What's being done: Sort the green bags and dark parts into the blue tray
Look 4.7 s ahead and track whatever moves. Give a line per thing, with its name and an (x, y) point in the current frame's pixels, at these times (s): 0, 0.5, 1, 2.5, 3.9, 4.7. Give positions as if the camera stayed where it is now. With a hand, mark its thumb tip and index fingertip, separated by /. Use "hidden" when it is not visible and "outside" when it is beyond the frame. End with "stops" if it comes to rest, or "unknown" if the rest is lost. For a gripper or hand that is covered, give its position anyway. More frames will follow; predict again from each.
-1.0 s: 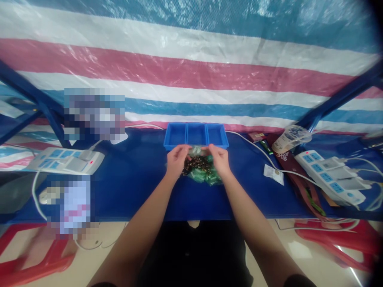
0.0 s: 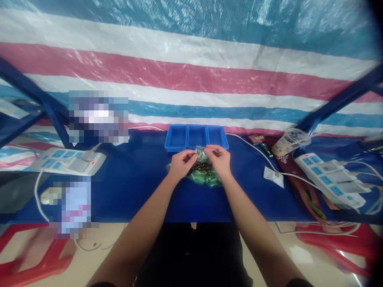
small green plastic bag: (200, 153) (198, 149) (198, 150) (181, 134) stops
left hand: (196, 157)/(196, 153) (190, 152)/(191, 150) (194, 152)/(190, 144) (172, 147)/(176, 144) (189, 145)/(191, 142) (195, 152)/(195, 154)
right hand: (206, 150)/(207, 147) (207, 148)/(208, 146) (203, 150)/(204, 150) (199, 162)/(198, 156) (208, 149)/(207, 150) (207, 148)/(207, 151)

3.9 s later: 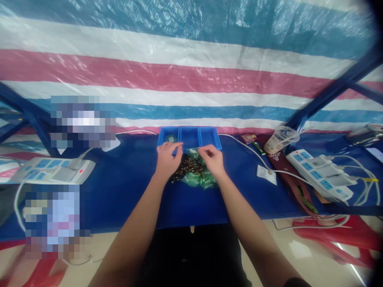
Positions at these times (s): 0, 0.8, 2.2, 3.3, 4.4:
left hand: (180, 148)/(183, 145) (187, 154)/(187, 156) (186, 154)/(182, 148) (188, 157)/(187, 152) (187, 154)/(186, 152)

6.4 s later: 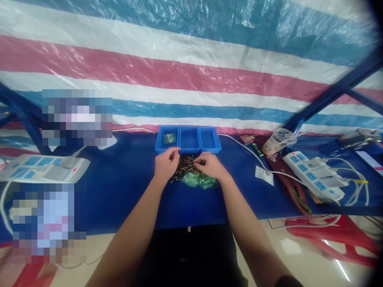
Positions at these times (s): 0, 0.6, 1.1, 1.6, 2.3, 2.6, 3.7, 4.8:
small dark part: (194, 163) (197, 153) (194, 154) (192, 154) stops
left hand: (177, 152)/(180, 150) (188, 158)/(188, 154) (191, 159)/(191, 156) (188, 156)/(188, 154) stops
right hand: (196, 165)/(194, 163) (199, 152)/(198, 152) (197, 153)/(198, 155) (194, 156)/(194, 153) stops

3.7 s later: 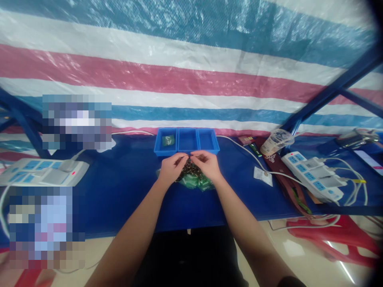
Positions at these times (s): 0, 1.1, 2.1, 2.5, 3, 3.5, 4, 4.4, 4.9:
small dark part: (190, 155) (189, 155) (192, 156) (190, 156) (191, 154) (195, 152) (185, 141) hidden hidden
left hand: (186, 159)/(187, 158) (186, 159)/(186, 156) (189, 161)/(189, 157) (187, 160)/(188, 156) (185, 157)/(185, 154) (186, 158)/(185, 152) (180, 155)/(180, 152) (181, 156)/(182, 154) (183, 157)/(185, 155)
right hand: (191, 159)/(192, 155) (192, 158)/(192, 154) (193, 158)/(192, 152) (192, 159)/(192, 150) (193, 158)/(194, 149) (197, 152)/(198, 147) (202, 157)/(198, 154) (203, 163)/(195, 159) (202, 160)/(200, 156)

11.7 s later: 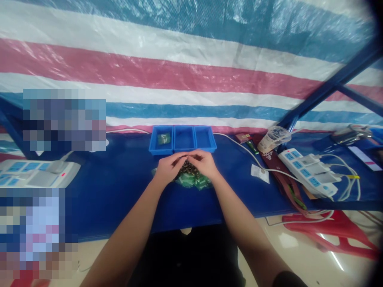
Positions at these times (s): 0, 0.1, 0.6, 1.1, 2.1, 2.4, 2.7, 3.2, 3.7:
small dark part: (187, 156) (187, 156) (187, 153) (186, 153) (194, 146) hidden hidden hidden hidden
left hand: (184, 160)/(185, 155) (184, 161)/(186, 153) (184, 160)/(187, 152) (182, 158)/(185, 152) (175, 154)/(179, 153) stops
right hand: (187, 158)/(186, 156) (187, 158)/(186, 157) (189, 156)/(189, 155) (189, 157)/(189, 155) (195, 149)/(194, 145) (197, 157)/(195, 156) (192, 159)/(192, 159) (195, 156)/(195, 158) (197, 158)/(197, 159)

